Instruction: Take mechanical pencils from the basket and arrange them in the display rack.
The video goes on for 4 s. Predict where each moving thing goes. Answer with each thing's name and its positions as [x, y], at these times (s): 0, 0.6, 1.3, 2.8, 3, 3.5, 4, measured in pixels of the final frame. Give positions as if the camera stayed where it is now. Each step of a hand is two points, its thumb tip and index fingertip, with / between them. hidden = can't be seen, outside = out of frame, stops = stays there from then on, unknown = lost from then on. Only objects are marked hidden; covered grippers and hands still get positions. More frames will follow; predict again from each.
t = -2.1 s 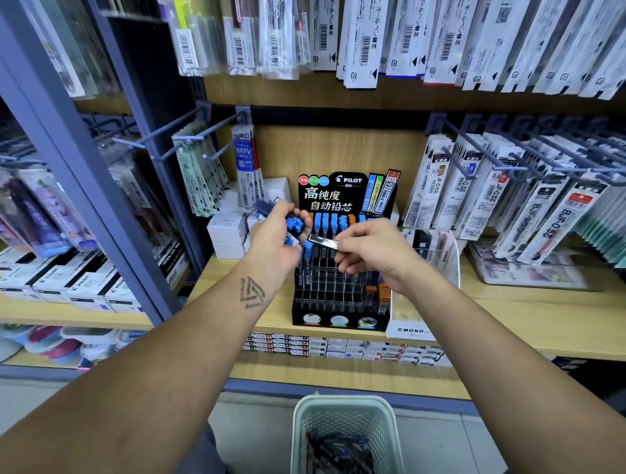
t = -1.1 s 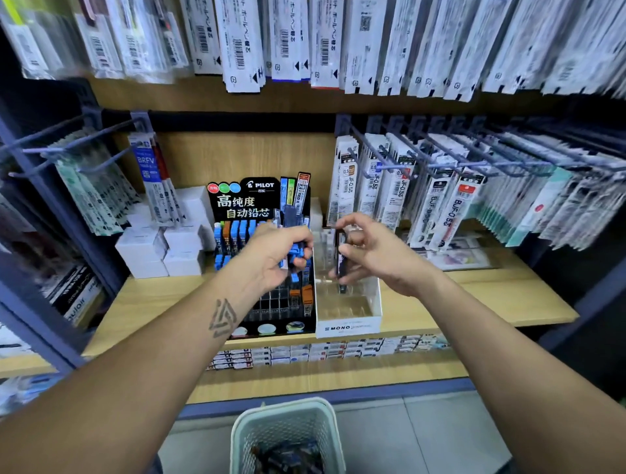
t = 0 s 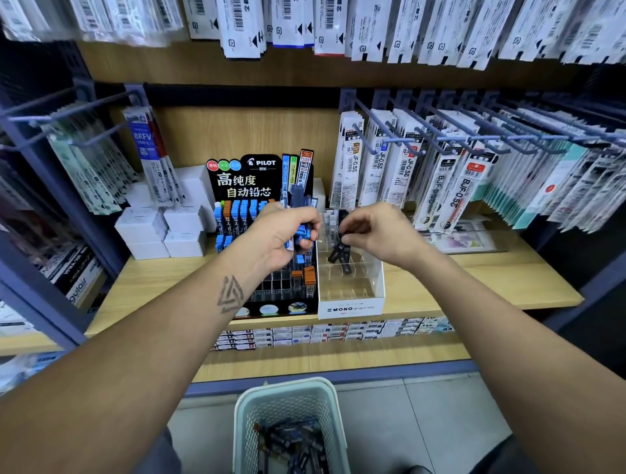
bunch of pencil lead cases: [299, 231] [297, 229] [296, 229] [295, 239] [299, 242] [294, 244] [292, 238]
black pencil lead case: [339, 248] [352, 249] [348, 253] [342, 249] stops
blue-capped pencil lead case: hidden hidden hidden hidden [304, 218] [309, 225] [324, 229]
left hand: [321, 226]/[313, 220] [316, 226]/[304, 214] [315, 228]/[307, 221] [315, 236]/[306, 228] [326, 238]/[321, 235] [326, 246]/[322, 240] [320, 223]/[315, 224]
right hand: [343, 241]/[338, 234] [358, 235]/[350, 233] [352, 245]/[342, 244] [335, 225]/[351, 223] [319, 205]/[320, 216] [313, 228]/[316, 219] [342, 235]/[341, 222]

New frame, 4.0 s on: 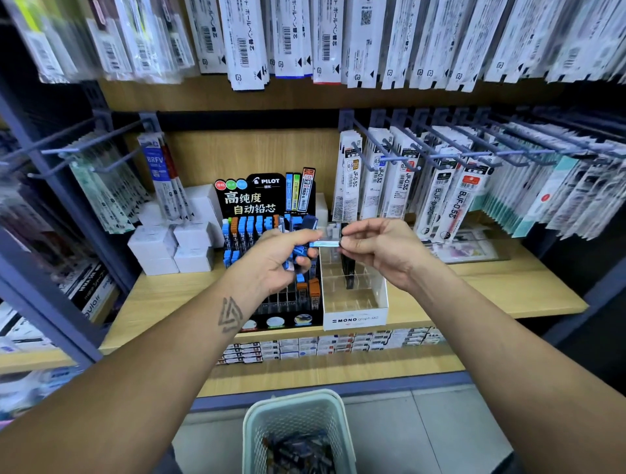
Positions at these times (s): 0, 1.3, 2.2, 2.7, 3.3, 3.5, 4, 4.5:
bunch of pencil lead cases: [296, 252] [204, 244] [195, 249] [201, 253] [227, 259] [223, 263] [231, 253] [241, 238]
blue-capped pencil lead case: [327, 243] [248, 254] [223, 263] [222, 272] stops
blue-capped pencil lead case: hidden hidden hidden [213, 225] [242, 242] [250, 239] [262, 243] [310, 222]
left hand: [323, 237]/[318, 238] [227, 231]/[222, 232] [221, 235]/[214, 238] [232, 240]/[220, 243] [246, 233]/[244, 244] [242, 233]/[242, 243] [254, 231]/[249, 235] [258, 220]/[252, 224]
right hand: [344, 248]/[343, 236] [256, 237]/[260, 239] [242, 246]/[241, 239] [236, 233]/[234, 240] [249, 229]/[251, 227] [262, 225]/[264, 223] [268, 258]/[269, 249] [309, 221]/[304, 200]

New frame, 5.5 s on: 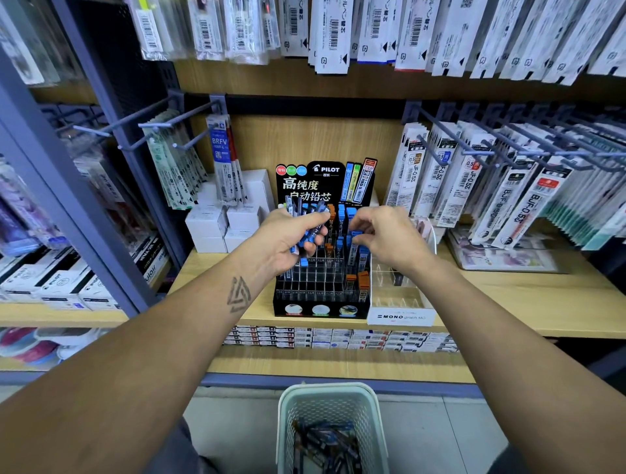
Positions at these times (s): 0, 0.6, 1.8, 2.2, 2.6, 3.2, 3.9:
bunch of pencil lead cases: [306, 235] [316, 249] [267, 232] [255, 230] [256, 230] [261, 242] [271, 244]
blue-capped pencil lead case: hidden [332, 232] [325, 216] [300, 235] [299, 232] hidden hidden
blue-capped pencil lead case: hidden hidden hidden [270, 216] [269, 219] [279, 229] [314, 219]
left hand: [330, 219]/[324, 222] [340, 226]/[341, 238] [290, 208]/[288, 216] [272, 212]/[277, 215] [274, 214]/[276, 219] [287, 219]/[286, 229] [304, 230]/[301, 230]
right hand: [353, 242]/[349, 231] [339, 227]/[336, 221] [327, 220]/[330, 212] [307, 225]/[303, 218] [304, 231]/[300, 221] [307, 231]/[302, 232] [333, 223]/[331, 219]

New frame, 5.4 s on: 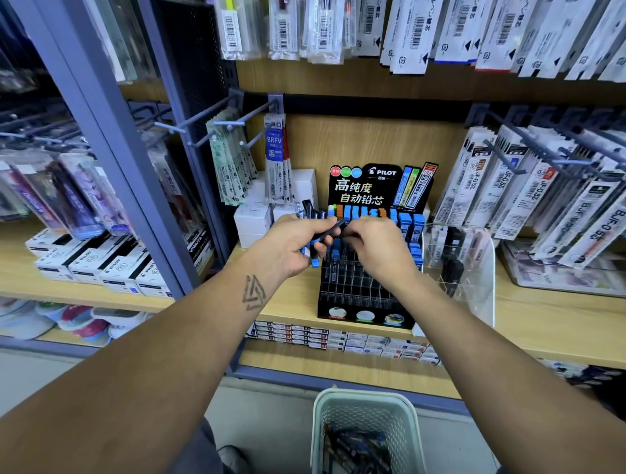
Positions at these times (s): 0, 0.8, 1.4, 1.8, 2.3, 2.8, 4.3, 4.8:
blue-capped pencil lead case: [331, 230] [353, 222] [359, 233] [349, 241] [348, 242] [350, 243] [348, 244] [345, 251]
left hand: [336, 224]/[336, 229] [340, 215]/[338, 218] [341, 230]/[331, 230] [338, 246]/[331, 246] [334, 236]/[330, 239] [335, 233]/[331, 235] stops
right hand: [348, 236]/[346, 237] [368, 225]/[367, 226] [358, 233]/[361, 222] [350, 233]/[346, 224] [351, 233]/[345, 225] [356, 233]/[350, 227] [355, 232]/[349, 226] [342, 246]/[337, 236]

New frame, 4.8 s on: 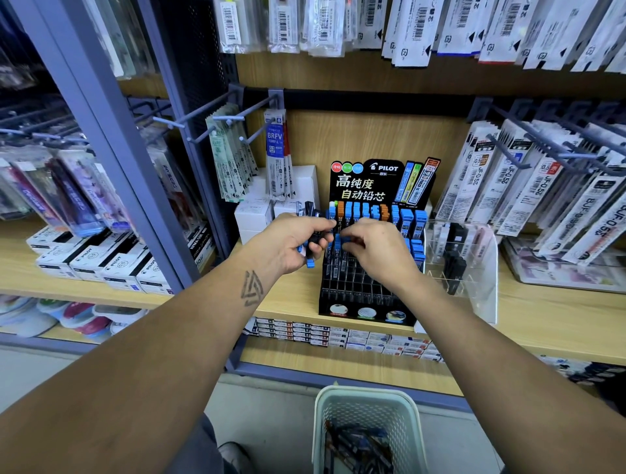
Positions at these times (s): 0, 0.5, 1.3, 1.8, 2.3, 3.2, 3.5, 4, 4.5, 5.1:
bunch of pencil lead cases: [310, 241] [323, 242] [339, 246] [379, 240] [413, 251] [411, 255] [413, 258] [413, 265] [412, 262] [410, 257]
black pencil lead case: hidden [338, 226] [365, 236] [485, 223] [477, 279] [461, 303] stops
black pencil lead case: hidden hidden hidden hidden hidden hidden [436, 256] [446, 263] [468, 243] [470, 286]
left hand: [334, 228]/[331, 231] [346, 216]/[344, 234] [364, 224]/[360, 232] [409, 221]/[408, 235] [442, 232]/[439, 245] [440, 239]/[436, 253] [443, 242]/[445, 259] [450, 248]/[456, 260] [447, 249]/[450, 257] [441, 239]/[443, 255]
right hand: [344, 243]/[338, 233] [356, 217]/[350, 215] [370, 246]/[367, 239] [471, 225]/[481, 211] [470, 275]/[468, 266] [462, 292]/[452, 287] [459, 263]/[452, 262] [451, 247]/[444, 243] [458, 251]/[458, 242] [479, 274]/[461, 269]

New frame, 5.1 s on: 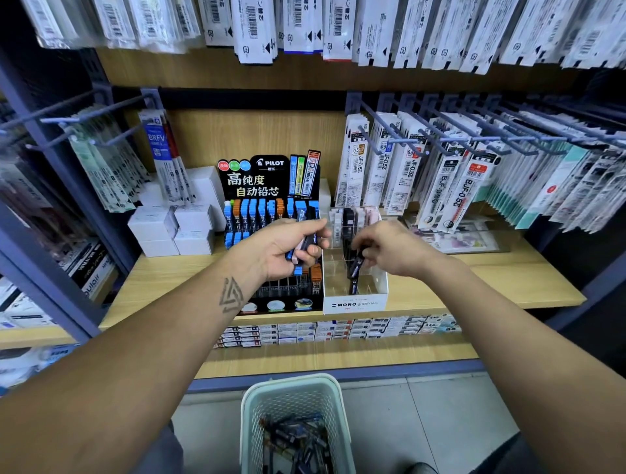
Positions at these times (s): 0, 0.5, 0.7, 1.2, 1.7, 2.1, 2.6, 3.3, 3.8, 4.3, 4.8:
bunch of pencil lead cases: [301, 245] [301, 246] [302, 247] [291, 247] [242, 246] [222, 235] [222, 234] [209, 229] [203, 231] stops
blue-capped pencil lead case: hidden hidden hidden [311, 236] [273, 227] [264, 220] [260, 236] [254, 230] [246, 236] [245, 239] [246, 250]
left hand: [327, 225]/[329, 239] [327, 227]/[329, 241] [329, 228]/[329, 242] [316, 227]/[326, 237] [267, 223]/[277, 229] [249, 219]/[250, 224] [247, 214]/[248, 219] [228, 207]/[234, 214] [222, 209]/[228, 217] [222, 211]/[229, 220] [224, 215]/[231, 221]
right hand: [368, 252]/[353, 250] [357, 268]/[347, 267] [361, 270]/[348, 268] [329, 223]/[324, 226] [289, 219]/[287, 210] [265, 236]/[262, 220] [253, 231]/[253, 221] [258, 220]/[255, 208] [251, 225]/[246, 218] [248, 227]/[242, 217] [244, 235]/[238, 226]

